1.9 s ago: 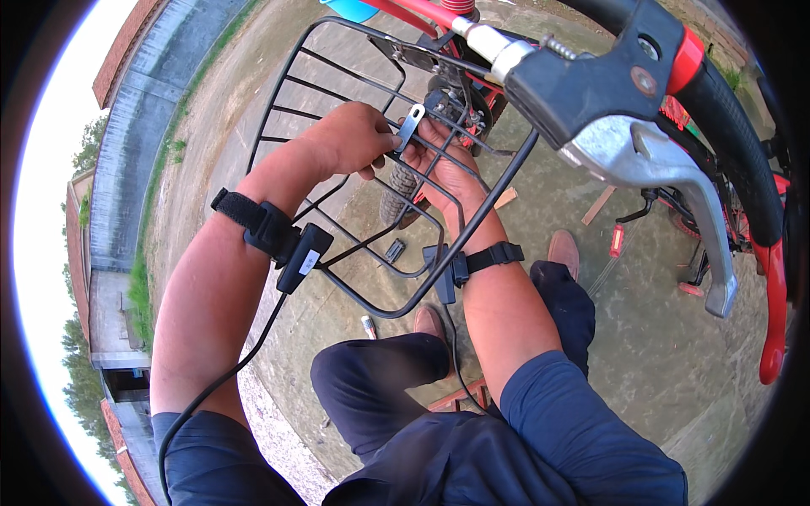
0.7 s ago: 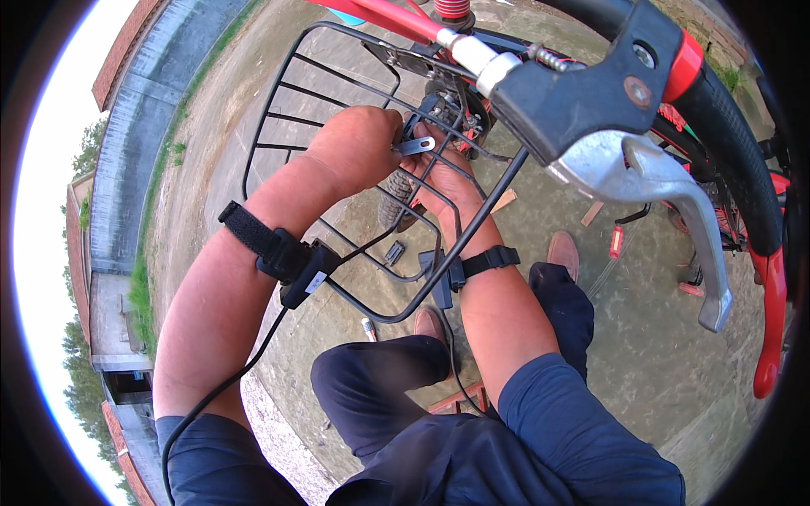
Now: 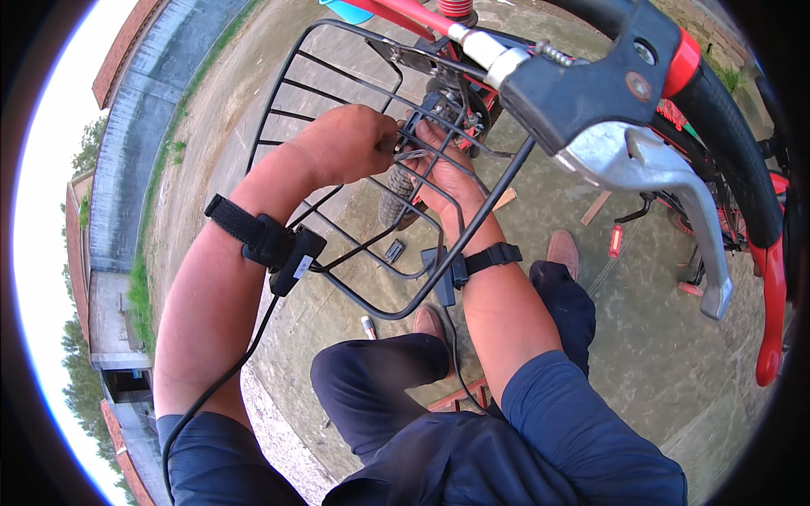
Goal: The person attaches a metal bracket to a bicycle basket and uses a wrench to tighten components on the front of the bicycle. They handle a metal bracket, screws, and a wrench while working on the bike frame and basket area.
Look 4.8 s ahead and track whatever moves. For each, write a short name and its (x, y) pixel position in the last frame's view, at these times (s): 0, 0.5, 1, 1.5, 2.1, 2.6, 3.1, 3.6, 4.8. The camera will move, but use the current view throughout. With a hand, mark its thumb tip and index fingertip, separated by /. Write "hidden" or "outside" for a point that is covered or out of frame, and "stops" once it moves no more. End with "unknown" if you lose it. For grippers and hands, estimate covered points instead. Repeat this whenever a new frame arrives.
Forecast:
flat slotted metal strip: (409, 154) (346, 141) (256, 264) (312, 285) (338, 283) (334, 278) (329, 281) (314, 281) (296, 321)
bent metal bracket: hidden hidden (458, 299) (458, 299) (458, 299) (458, 299) (458, 299) (458, 299) (477, 299)
small silver bolt: hidden hidden (270, 284) (322, 301) (347, 300) (345, 294) (341, 296) (327, 294) (303, 330)
small metal nut: hidden hidden (419, 183) (423, 188) (444, 215) (459, 235) hidden hidden hidden
left hand: (384, 151)/(381, 145) (336, 162)/(325, 160) (260, 275)/(257, 278) (315, 293)/(312, 297) (340, 291)/(338, 294) (338, 286)/(336, 289) (332, 290)/(332, 291) (317, 289)/(319, 285) (297, 323)/(302, 321)
right hand: (429, 120)/(417, 117) (424, 129)/(410, 125) (429, 128)/(417, 126) (439, 132)/(421, 129) (445, 142)/(423, 140) (477, 185)/(456, 185) (492, 231)/(483, 236) (502, 270)/(499, 265) (481, 307)/(486, 311)

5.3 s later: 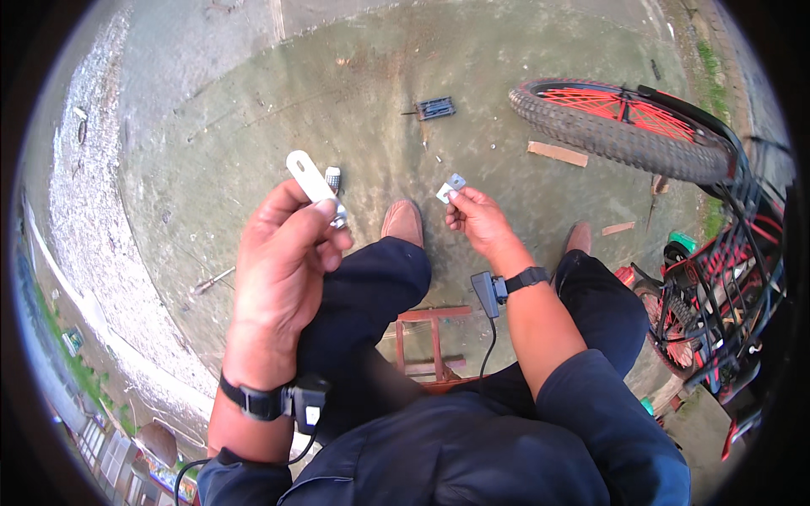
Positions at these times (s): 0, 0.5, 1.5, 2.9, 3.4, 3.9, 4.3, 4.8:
flat slotted metal strip: (313, 183) (475, 250) (574, 274) (566, 275) (567, 280) (550, 217) (543, 220) (560, 248)
bent metal bracket: (451, 188) (586, 340) (628, 322) (611, 318) (611, 309) (622, 292) (627, 275) (631, 271)
small silver bolt: (339, 221) (484, 286) hidden hidden hidden hidden (538, 242) hidden
left hand: (325, 202)/(329, 190) (480, 274)/(484, 263) (579, 278)/(566, 292) (577, 291)/(571, 287) (579, 286)/(572, 285) (558, 233)/(556, 234) (546, 242)/(551, 218) (558, 272)/(561, 254)
right hand: (452, 193)/(448, 201) (568, 303)/(558, 306) (597, 293)/(604, 278) (591, 301)/(583, 301) (584, 286)/(581, 291) (603, 263)/(579, 276) (610, 250)/(587, 251) (606, 252)/(593, 242)

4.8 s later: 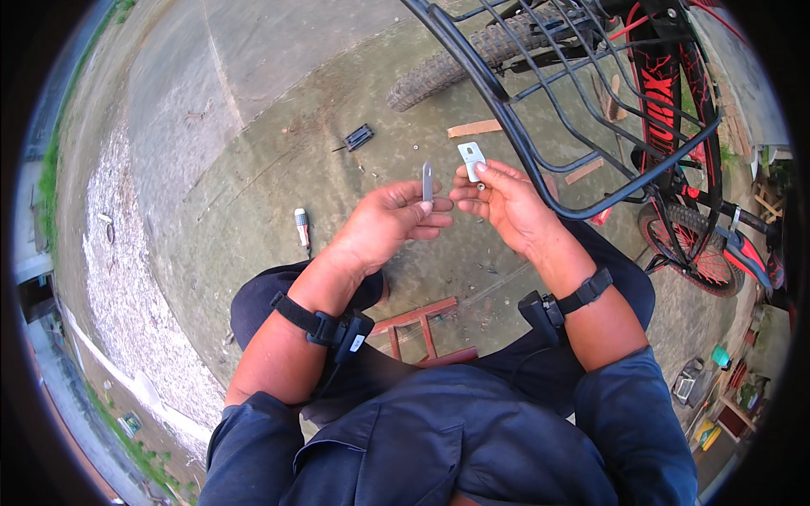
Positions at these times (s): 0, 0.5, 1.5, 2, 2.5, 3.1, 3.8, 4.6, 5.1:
flat slotted metal strip: (428, 185) (444, 214) (443, 204) (429, 215) hidden hidden hidden hidden hidden
bent metal bracket: (473, 161) (459, 172) (469, 162) (463, 170) (454, 171) (444, 192) (440, 191) (449, 190) (450, 190)
small metal nut: (481, 186) (479, 188) (475, 192) hidden hidden hidden hidden (475, 201) (477, 202)
left hand: (429, 204)/(441, 192) (439, 216)/(451, 213) (435, 210)/(436, 210) (420, 203)/(420, 195) (420, 183)/(425, 179) (428, 192)/(432, 185) (428, 194)/(427, 190) (432, 204)/(429, 196) (437, 211)/(432, 195)
right hand: (478, 168)/(463, 168) (465, 176)/(451, 180) (478, 167)/(455, 169) (473, 173)/(451, 171) (465, 179)/(458, 178) (453, 196)/(448, 189) (465, 179)/(452, 183) stops

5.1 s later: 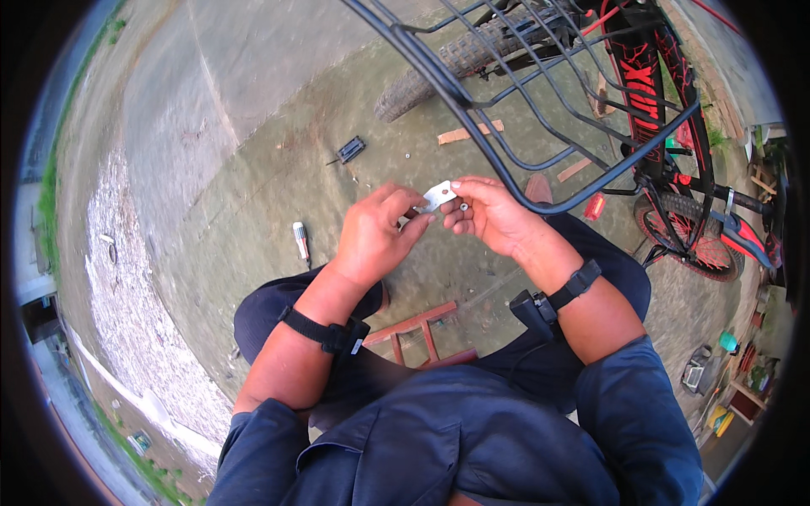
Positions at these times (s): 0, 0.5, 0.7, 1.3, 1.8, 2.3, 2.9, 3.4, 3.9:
bent metal bracket: (438, 196) (365, 205) (290, 142) outside outside outside (498, 23) (511, 30) (506, 28)
small metal nut: (464, 206) (490, 159) (499, 141) hidden hidden hidden hidden hidden hidden
left hand: (426, 218)/(420, 203) (357, 208)/(356, 203) (282, 157)/(282, 148) outside outside (505, 1)/outside (476, 25)/(471, 9) (495, 34)/(488, 17) (487, 34)/(484, 17)
right hand: (456, 185)/(446, 190) (460, 155)/(444, 167) (496, 112)/(482, 113) (519, 35)/(511, 45) (514, 23)/(506, 30) (526, 21)/(499, 12) (526, 21)/(504, 32) (520, 23)/(505, 34) (516, 21)/(499, 31)

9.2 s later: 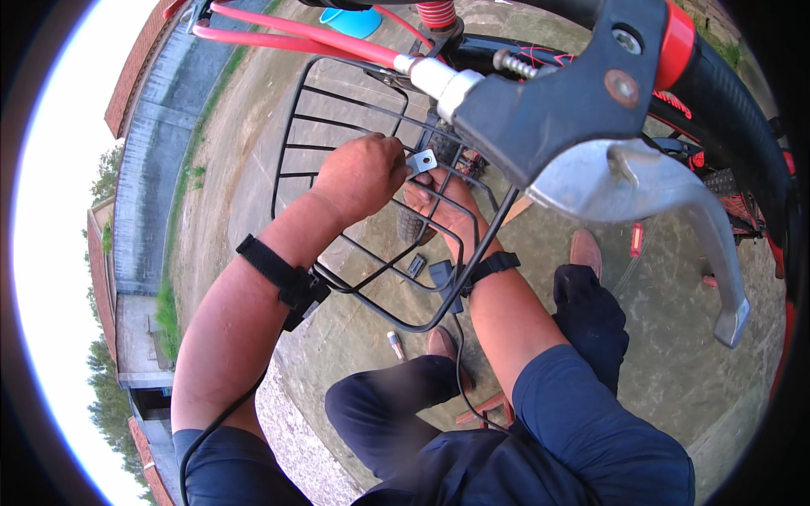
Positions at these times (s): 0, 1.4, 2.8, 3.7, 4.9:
right hand: (432, 150)/(427, 169) (425, 152)/(421, 170) (433, 138)/(430, 152) (432, 150)/(426, 159) (439, 161)/(434, 164)

